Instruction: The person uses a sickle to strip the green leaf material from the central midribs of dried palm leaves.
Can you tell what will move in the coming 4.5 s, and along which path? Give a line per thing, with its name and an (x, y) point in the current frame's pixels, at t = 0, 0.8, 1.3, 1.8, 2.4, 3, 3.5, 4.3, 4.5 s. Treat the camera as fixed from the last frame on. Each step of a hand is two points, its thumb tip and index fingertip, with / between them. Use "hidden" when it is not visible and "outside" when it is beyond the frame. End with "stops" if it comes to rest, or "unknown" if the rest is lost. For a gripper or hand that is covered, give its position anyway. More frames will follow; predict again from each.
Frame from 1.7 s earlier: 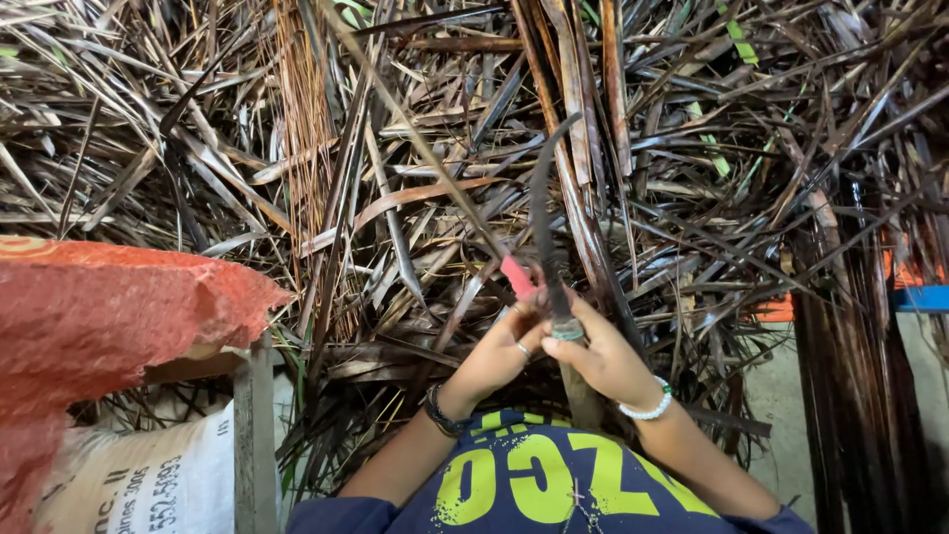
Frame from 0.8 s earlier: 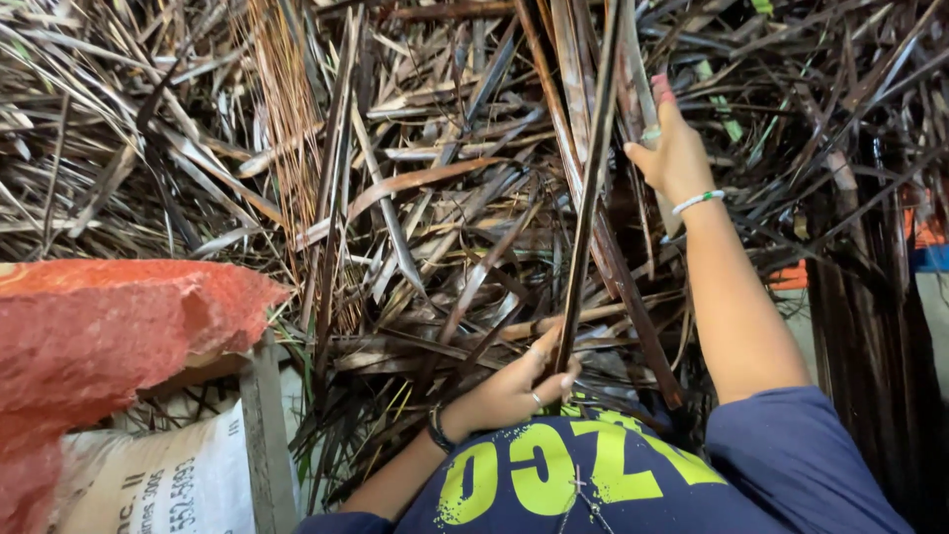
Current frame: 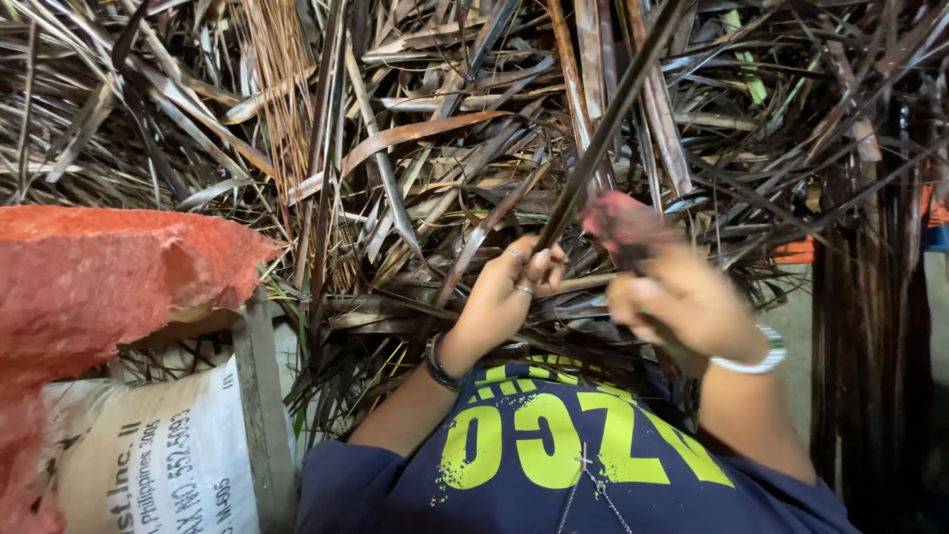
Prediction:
curved sickle with wooden handle: (635, 260) (572, 254) (614, 208) hidden hidden (629, 153) (666, 142) (677, 206) (662, 208)
dried palm leaf with midrib: (615, 111) (672, 125) (572, 101) (448, 63) (493, 82) (484, 98) (484, 94) (488, 111) (488, 110)
bundle of dried palm leaves: (601, 82) (601, 82) (601, 82) (586, 71) (600, 110) (599, 121) (629, 103) (614, 139) (613, 141)
left hand: (548, 258)/(564, 262) (532, 255)/(542, 256) (482, 224)/(498, 227) (467, 217)/(484, 216) (477, 214)/(493, 214) (474, 221)/(490, 222) stops
right hand: (629, 281)/(604, 209) (581, 269)/(547, 236) (592, 234)/(578, 199) (580, 76)/outside (651, 106)/(726, 33) (571, 118)/(613, 40) (600, 110)/(651, 23) (596, 162)/(673, 59) (601, 164)/(648, 101)

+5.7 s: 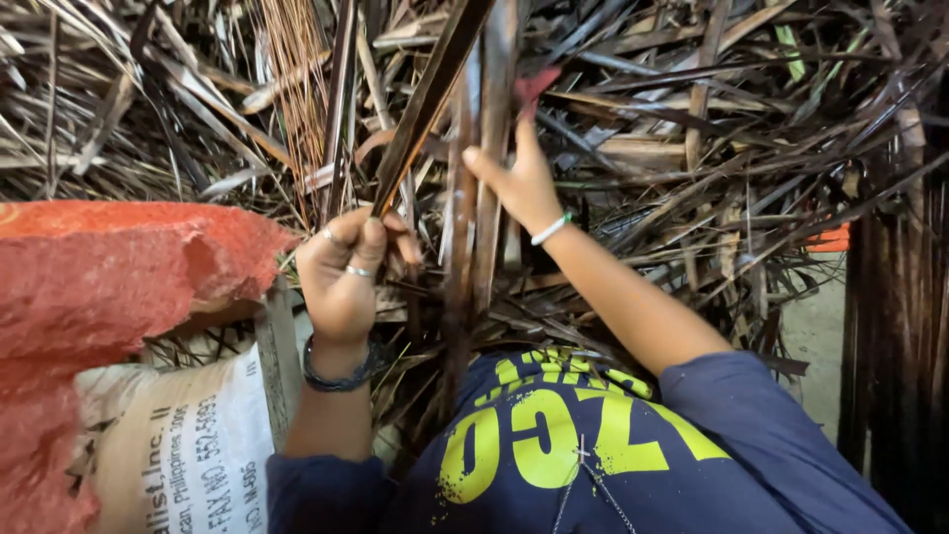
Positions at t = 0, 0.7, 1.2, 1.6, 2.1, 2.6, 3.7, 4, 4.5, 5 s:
curved sickle with wooden handle: hidden (746, 237) (599, 215) (615, 233) (625, 215) (599, 213) (558, 262) (554, 261) (555, 262) (567, 246)
dried palm leaf with midrib: (437, 82) (629, 50) (731, 106) (750, 113) (769, 102) (750, 119) (667, 137) (622, 128) (635, 140) (700, 152)
left hand: (378, 227)/(404, 228) (606, 194)/(608, 178) (576, 206)/(592, 195) (563, 196)/(573, 187) (547, 185)/(560, 174) (564, 195)/(570, 183) (546, 250)/(546, 263) (536, 249)/(544, 275) (529, 269)/(541, 259) (515, 278)/(533, 252)
right hand: (463, 151)/(507, 93) (771, 219)/(733, 239) (607, 215)/(592, 189) (629, 232)/(596, 217) (620, 234)/(607, 214) (604, 210)/(586, 191) (582, 279)/(560, 242) (574, 274)/(551, 244) (574, 272)/(551, 240) (580, 252)/(565, 242)

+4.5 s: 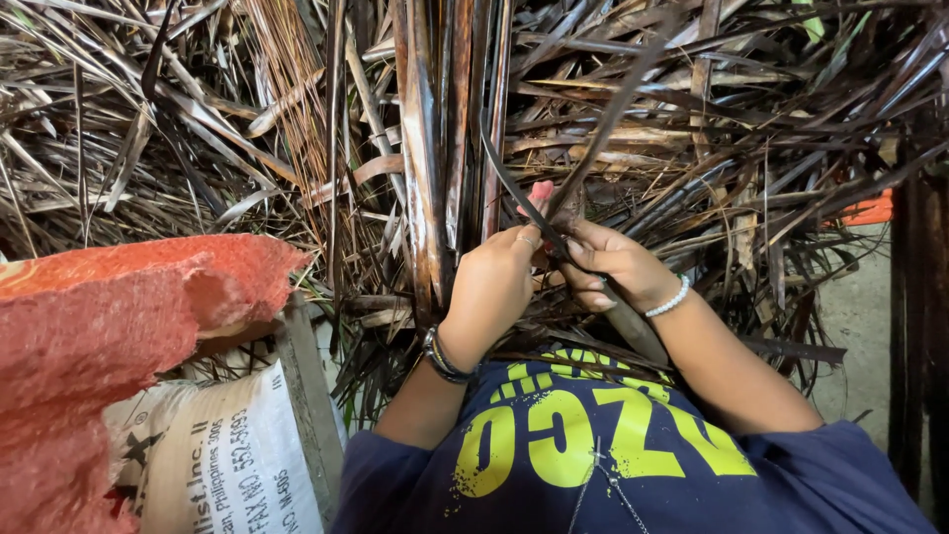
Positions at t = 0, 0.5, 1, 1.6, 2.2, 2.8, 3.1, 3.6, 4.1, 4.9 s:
curved sickle with wooden handle: (552, 237) (563, 220) (641, 181) (709, 102) (875, 43) (768, 188) (618, 226) (570, 275) (569, 276) (565, 258)
dried palm leaf with midrib: (623, 101) (694, 106) (701, 100) (734, 66) (763, 126) (769, 132) (773, 136) (706, 157) (685, 141) (697, 153)
left hand: (524, 246)/(536, 235) (513, 257)/(529, 229) (537, 263)/(538, 244) (524, 273)/(537, 254) (224, 320)/(251, 326) (509, 245)/(523, 232) (586, 264)/(586, 245) (565, 276)/(562, 305) (566, 294)/(556, 315) (536, 258)/(550, 238)
right hand: (572, 245)/(546, 215) (576, 224)/(560, 215) (650, 175)/(638, 172) (712, 109)/(709, 117) (874, 27)/(881, 41) (761, 215)/(770, 223) (641, 247)/(614, 249) (594, 294)/(569, 301) (603, 305)/(566, 278) (583, 272)/(566, 241)

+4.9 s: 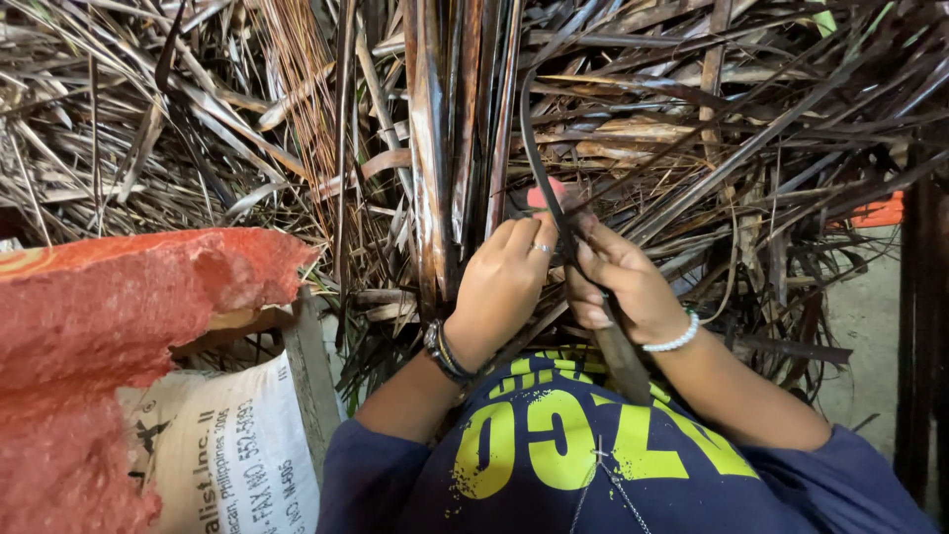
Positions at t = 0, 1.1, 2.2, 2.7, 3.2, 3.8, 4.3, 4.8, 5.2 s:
curved sickle with wooden handle: (564, 237) (563, 226) (628, 199) (624, 224) (629, 224) (550, 255) (583, 238) (636, 219) (653, 205)
dried palm leaf with midrib: (697, 131) (721, 156) (679, 131) (672, 136) (664, 150) (652, 157) (648, 150) (616, 188) (625, 192)
left hand: (535, 237)/(549, 217) (543, 247)/(550, 242) (526, 256)/(538, 280) (522, 259)/(525, 290) (502, 274)/(507, 299) (478, 290)/(487, 288) (473, 295)/(485, 295) (462, 298)/(470, 326) (480, 300)/(473, 327)
right hand: (581, 252)/(565, 221) (580, 238)/(554, 239) (636, 206)/(632, 213) (614, 242)/(600, 250) (622, 250)/(618, 244) (563, 268)/(539, 259) (592, 270)/(580, 219) (624, 240)/(628, 253) (648, 202)/(652, 220)

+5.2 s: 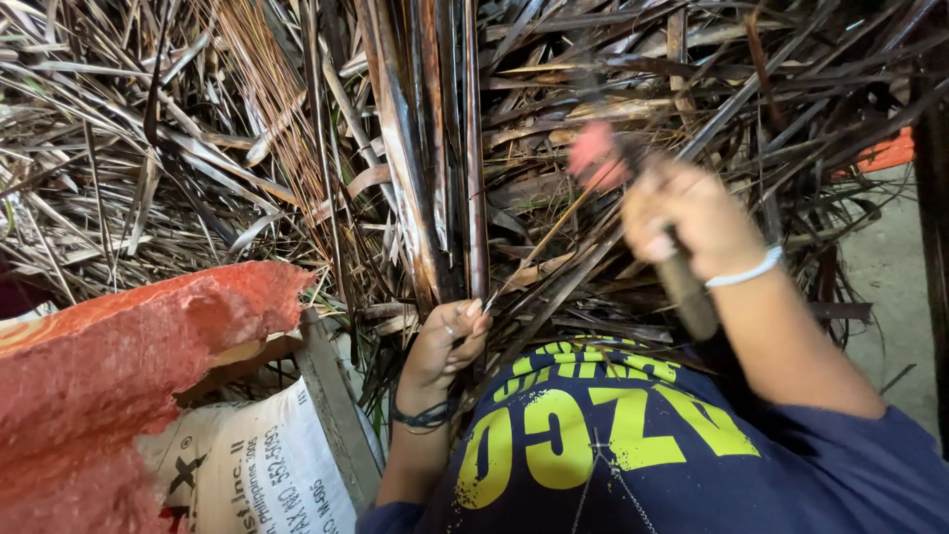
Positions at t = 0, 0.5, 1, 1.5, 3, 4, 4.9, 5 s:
curved sickle with wooden handle: (638, 185) (582, 239) (566, 257) (543, 286) (545, 290) (543, 285) (608, 202) (593, 217)
dried palm leaf with midrib: (608, 175) (596, 187) (600, 167) (612, 145) (647, 150) (613, 151) (618, 143) (609, 143)
left hand: (479, 305)/(476, 333) (496, 318)/(482, 327) (504, 318)/(493, 327) (512, 295)/(523, 326) (517, 296)/(517, 314) (519, 301)/(510, 305) (524, 295)/(536, 331) (523, 292)/(537, 324)
right hand: (632, 183)/(638, 201) (586, 271)/(569, 250) (573, 291)/(563, 289) (561, 295)/(526, 297) (568, 295)/(534, 287) (567, 291)/(532, 289) (620, 211)/(594, 182) (605, 230)/(571, 192)

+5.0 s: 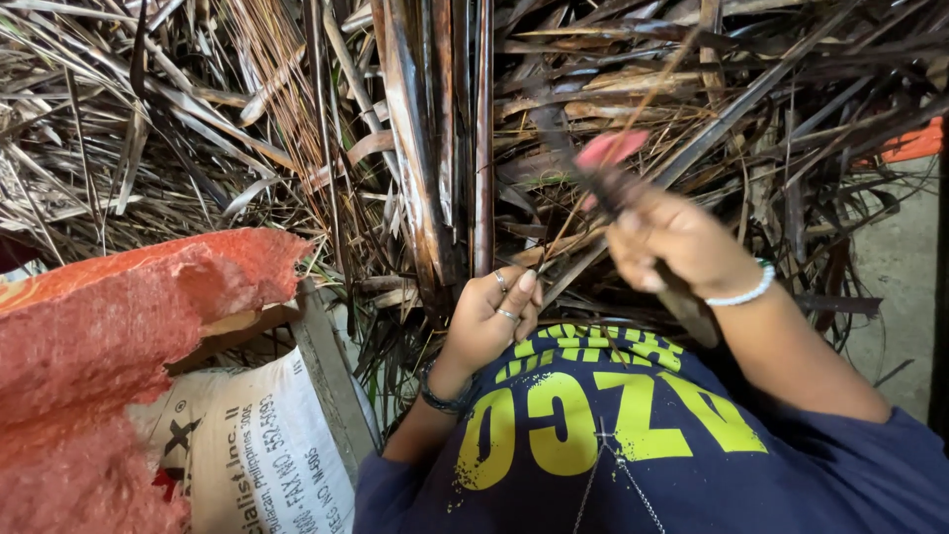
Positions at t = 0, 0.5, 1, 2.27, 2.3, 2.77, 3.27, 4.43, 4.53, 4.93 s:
curved sickle with wooden handle: (611, 200) (588, 220) (637, 181) (720, 133) (715, 133) (742, 131) (864, 100) (675, 162) (559, 228) (520, 237)
dried palm leaf with midrib: (635, 122) (627, 131) (645, 137) (657, 149) (658, 149) (660, 147) (625, 161) (515, 172) (507, 172) (614, 118)
left hand: (532, 275)/(545, 309) (529, 277)/(541, 303) (507, 293)/(516, 314) (463, 303)/(472, 322) (464, 302)/(472, 324) (430, 296)/(434, 286) (355, 299)/(354, 293) (324, 252)/(320, 265) (470, 232)/(473, 233) (491, 247)/(494, 240)
right hand: (623, 215)/(589, 173) (615, 235)/(584, 208) (642, 186)/(605, 162) (726, 152)/(711, 85) (723, 155)/(707, 89) (750, 138)/(735, 90) (860, 104)/(911, 40) (661, 208)/(642, 212) (578, 243)/(559, 233) (542, 250)/(519, 246)

